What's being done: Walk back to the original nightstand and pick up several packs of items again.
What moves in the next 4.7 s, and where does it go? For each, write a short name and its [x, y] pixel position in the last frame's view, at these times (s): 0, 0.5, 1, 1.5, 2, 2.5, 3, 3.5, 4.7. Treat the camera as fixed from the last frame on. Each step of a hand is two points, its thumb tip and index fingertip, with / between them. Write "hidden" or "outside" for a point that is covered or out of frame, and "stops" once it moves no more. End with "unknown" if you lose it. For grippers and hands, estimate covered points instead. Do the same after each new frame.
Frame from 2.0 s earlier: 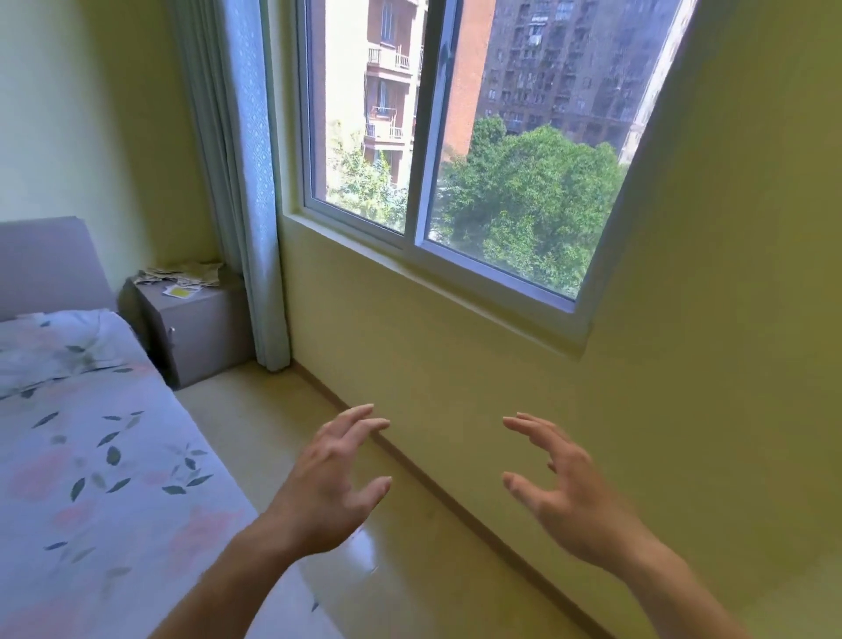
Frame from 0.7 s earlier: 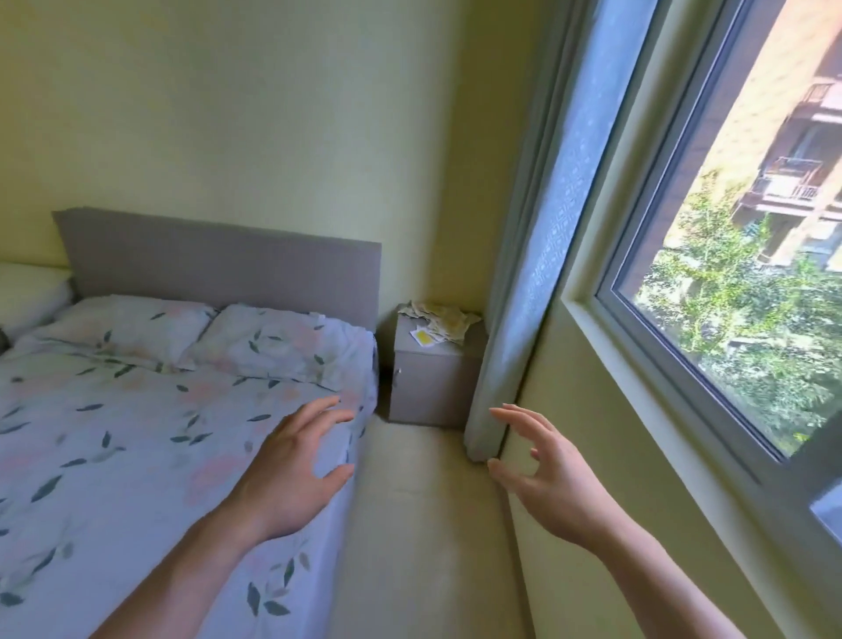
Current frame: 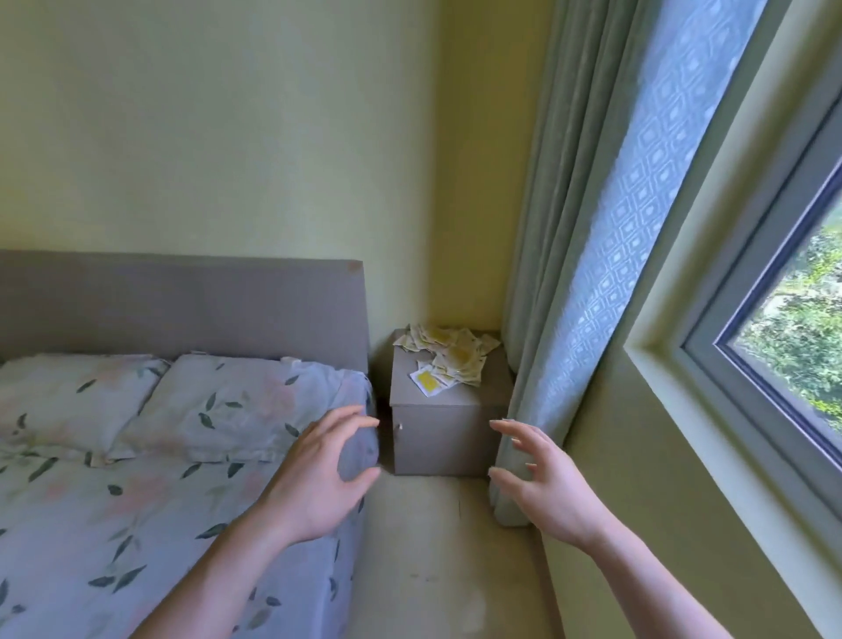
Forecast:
bunch of yellow-fronted packets: [460, 357] [460, 357] [460, 357] [460, 357] [458, 356] [470, 352] [493, 361] [467, 365] [469, 360]
left hand: [377, 470]/[379, 426] [368, 355]/[365, 330] [422, 304]/[422, 291] [419, 323]/[416, 318] [425, 357]/[424, 347] [452, 354]/[441, 354] [452, 355]/[446, 353] [421, 358]/[421, 356] [436, 357]/[432, 357]
right hand: [494, 477]/[492, 428] [458, 350]/[454, 329] [478, 322]/[478, 310] [468, 335]/[473, 331] [455, 352]/[466, 351] [472, 345]/[476, 346] [491, 358]/[492, 355] [469, 359]/[469, 360] [467, 360]/[469, 359]

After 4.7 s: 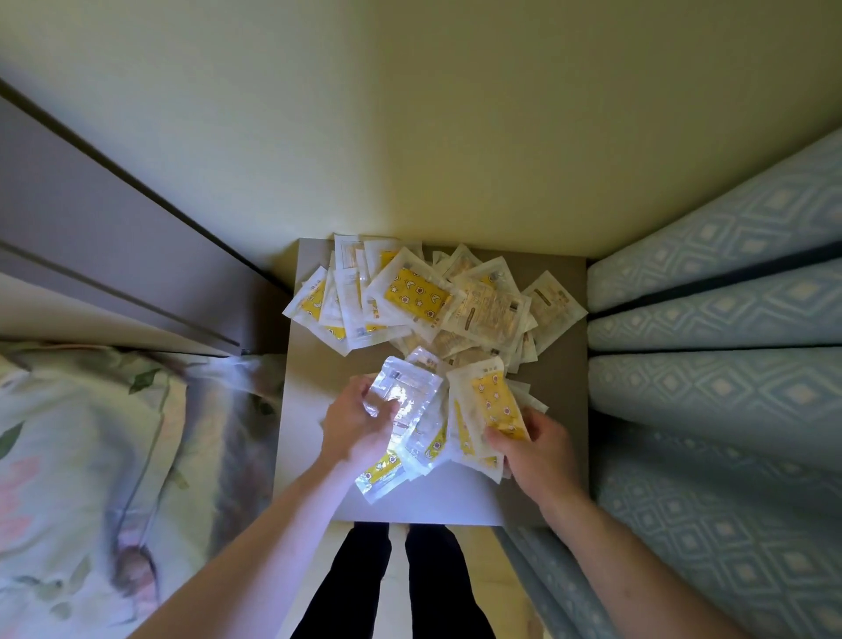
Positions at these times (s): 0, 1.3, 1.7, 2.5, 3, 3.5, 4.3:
bunch of yellow-fronted packets: [488, 406] [494, 389] [483, 396] [471, 402] [504, 428] [498, 592] outside
bunch of white packets with printed backs: [400, 398] [371, 433] [378, 428] [366, 432] [339, 473] outside hidden
left hand: [397, 397]/[384, 397] [365, 428]/[359, 435] [370, 420]/[363, 428] [359, 424]/[353, 438] [341, 458]/[340, 453] outside/[216, 618] unknown
right hand: [483, 432]/[489, 426] [522, 406]/[515, 385] [476, 411]/[510, 359] [478, 408]/[490, 385] [506, 425]/[507, 413] [508, 624]/[502, 552] outside

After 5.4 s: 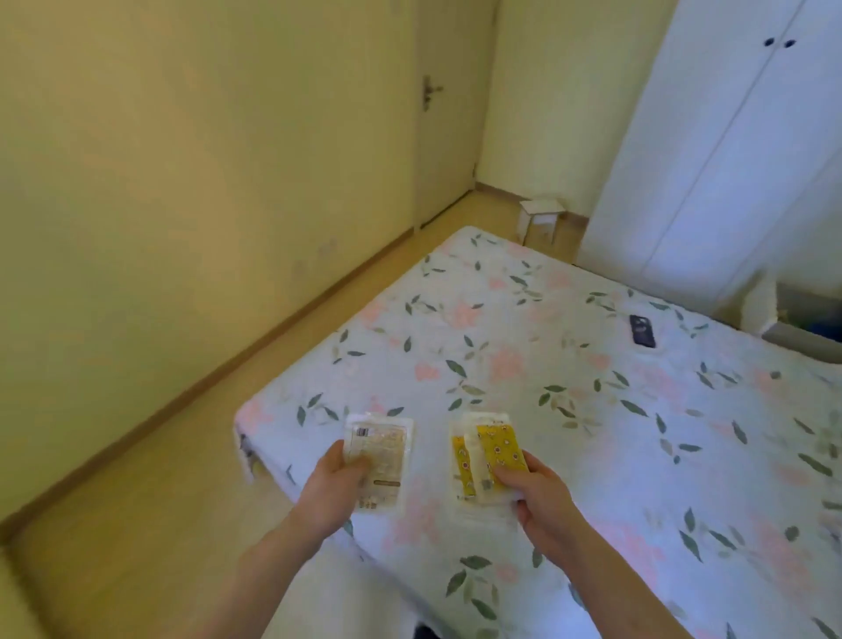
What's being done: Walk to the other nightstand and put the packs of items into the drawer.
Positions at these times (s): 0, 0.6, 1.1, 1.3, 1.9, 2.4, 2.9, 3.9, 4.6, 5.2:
bunch of yellow-fronted packets: [487, 461] [193, 346] [155, 271] [161, 236] [229, 179] [326, 162] [397, 123] [490, 102] [555, 95] [619, 116]
bunch of white packets with printed backs: [378, 461] [77, 378] [72, 268] [93, 230] [186, 167] [301, 139] [369, 107] [475, 83] [546, 82] [623, 102]
left hand: [363, 463]/[372, 456] [67, 383]/[75, 376] [62, 269]/[69, 263] [83, 225]/[90, 222] [181, 164]/[187, 164] [299, 136]/[303, 136] [367, 104]/[371, 104] [475, 81]/[479, 80] [546, 80]/[550, 80] [626, 100]/[628, 100]
right hand: [492, 474]/[485, 454] [201, 349]/[198, 341] [161, 274]/[162, 268] [163, 233]/[168, 229] [230, 179]/[236, 176] [326, 162]/[333, 161] [398, 123]/[407, 120] [490, 100]/[497, 102] [556, 93]/[563, 95] [618, 114]/[625, 118]

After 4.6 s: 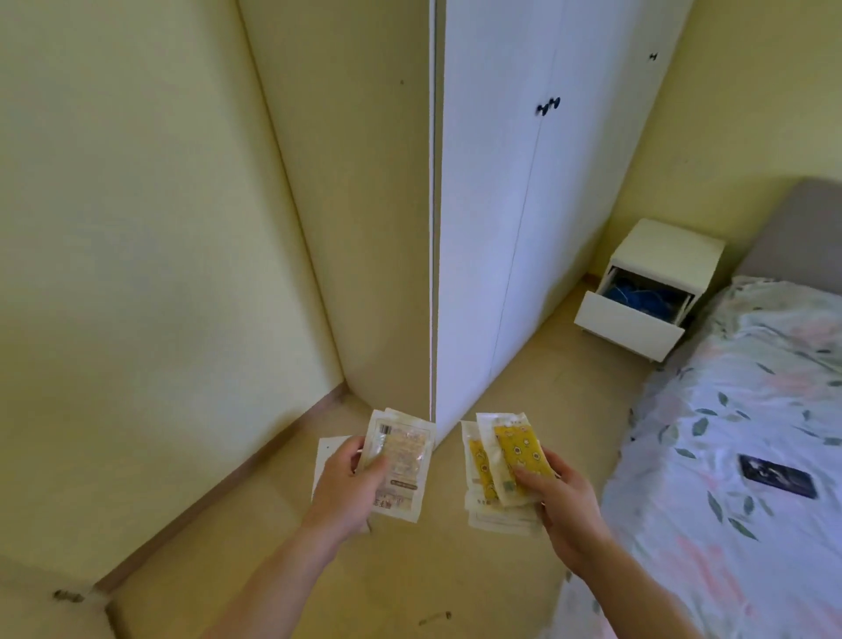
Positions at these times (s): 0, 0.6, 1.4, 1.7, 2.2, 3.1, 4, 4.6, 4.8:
bunch of yellow-fronted packets: [505, 470] [627, 364] [689, 254] [702, 245] [706, 242] [648, 304] [637, 296] stops
bunch of white packets with printed backs: [396, 465] [553, 308] [621, 216] [630, 211] [647, 204] [634, 258] [631, 274] [616, 290] [612, 289]
left hand: [386, 461]/[394, 449] [538, 313]/[544, 310] [611, 225]/[612, 225] [621, 219]/[621, 220] [635, 214]/[634, 214] [623, 269]/[626, 267] [621, 284]/[623, 285] [605, 274]/[608, 274] [605, 274]/[608, 274]
right hand: [515, 472]/[513, 447] [634, 360]/[639, 352] [694, 244]/[699, 242] [708, 236]/[713, 233] [712, 231]/[715, 234] [653, 297]/[655, 297] [634, 286]/[634, 291] [616, 301]/[616, 302] [608, 299]/[613, 301]

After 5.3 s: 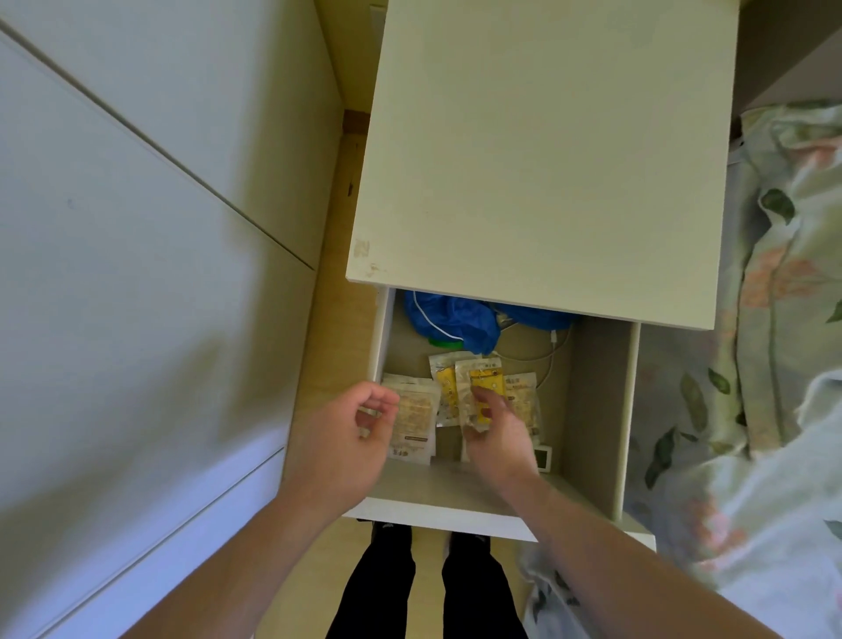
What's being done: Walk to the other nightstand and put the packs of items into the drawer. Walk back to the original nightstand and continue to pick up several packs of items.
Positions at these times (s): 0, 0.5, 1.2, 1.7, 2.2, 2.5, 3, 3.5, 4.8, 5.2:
bunch of yellow-fronted packets: [483, 395] [493, 395] [494, 399] [495, 402] [480, 407] [481, 416] [476, 421] [478, 422] hidden hidden
left hand: [394, 408]/[403, 403] [475, 415]/[483, 378] [474, 419]/[472, 356] [471, 411]/[469, 357] [465, 378]/[462, 358] [460, 385]/[462, 374] [452, 388]/[457, 373] [448, 390]/[463, 365] unknown
right hand: [468, 430]/[472, 383] [528, 457]/[502, 435] [520, 415]/[529, 388] [518, 423]/[521, 419] [516, 432]/[518, 418] [549, 435]/[540, 418] [500, 429]/[494, 424] [506, 464]/[504, 437] unknown

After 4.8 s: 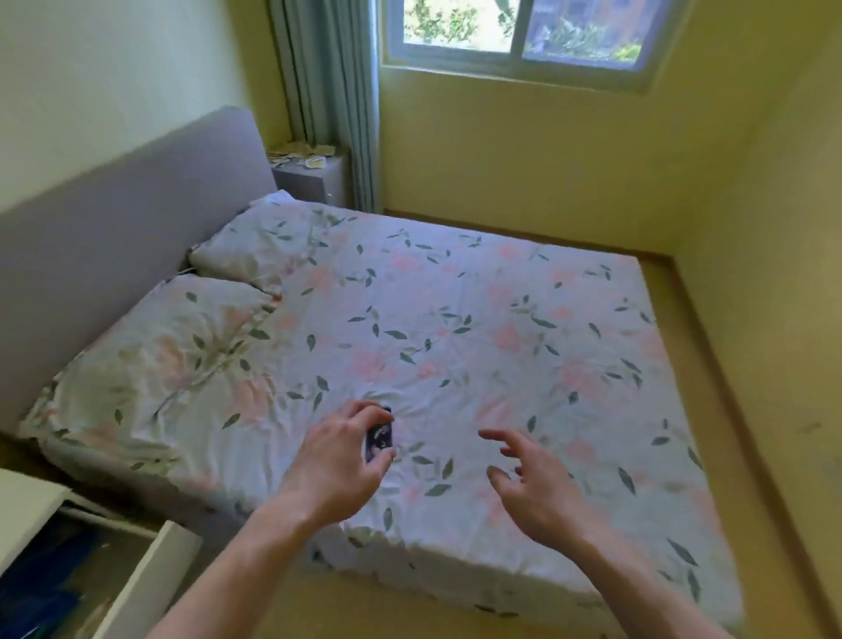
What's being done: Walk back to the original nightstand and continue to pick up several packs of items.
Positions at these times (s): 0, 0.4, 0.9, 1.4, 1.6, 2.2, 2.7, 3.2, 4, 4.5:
left hand: [397, 443]/[394, 412] [623, 420]/[612, 383] outside outside outside outside [832, 145]/[824, 125] [780, 114]/[770, 99] [689, 73]/[681, 62] [628, 68]/[618, 60]
right hand: [489, 465]/[475, 430] [735, 443]/[720, 398] outside outside outside outside outside [799, 106]/[789, 91] [704, 69]/[698, 58] [631, 58]/[621, 49]

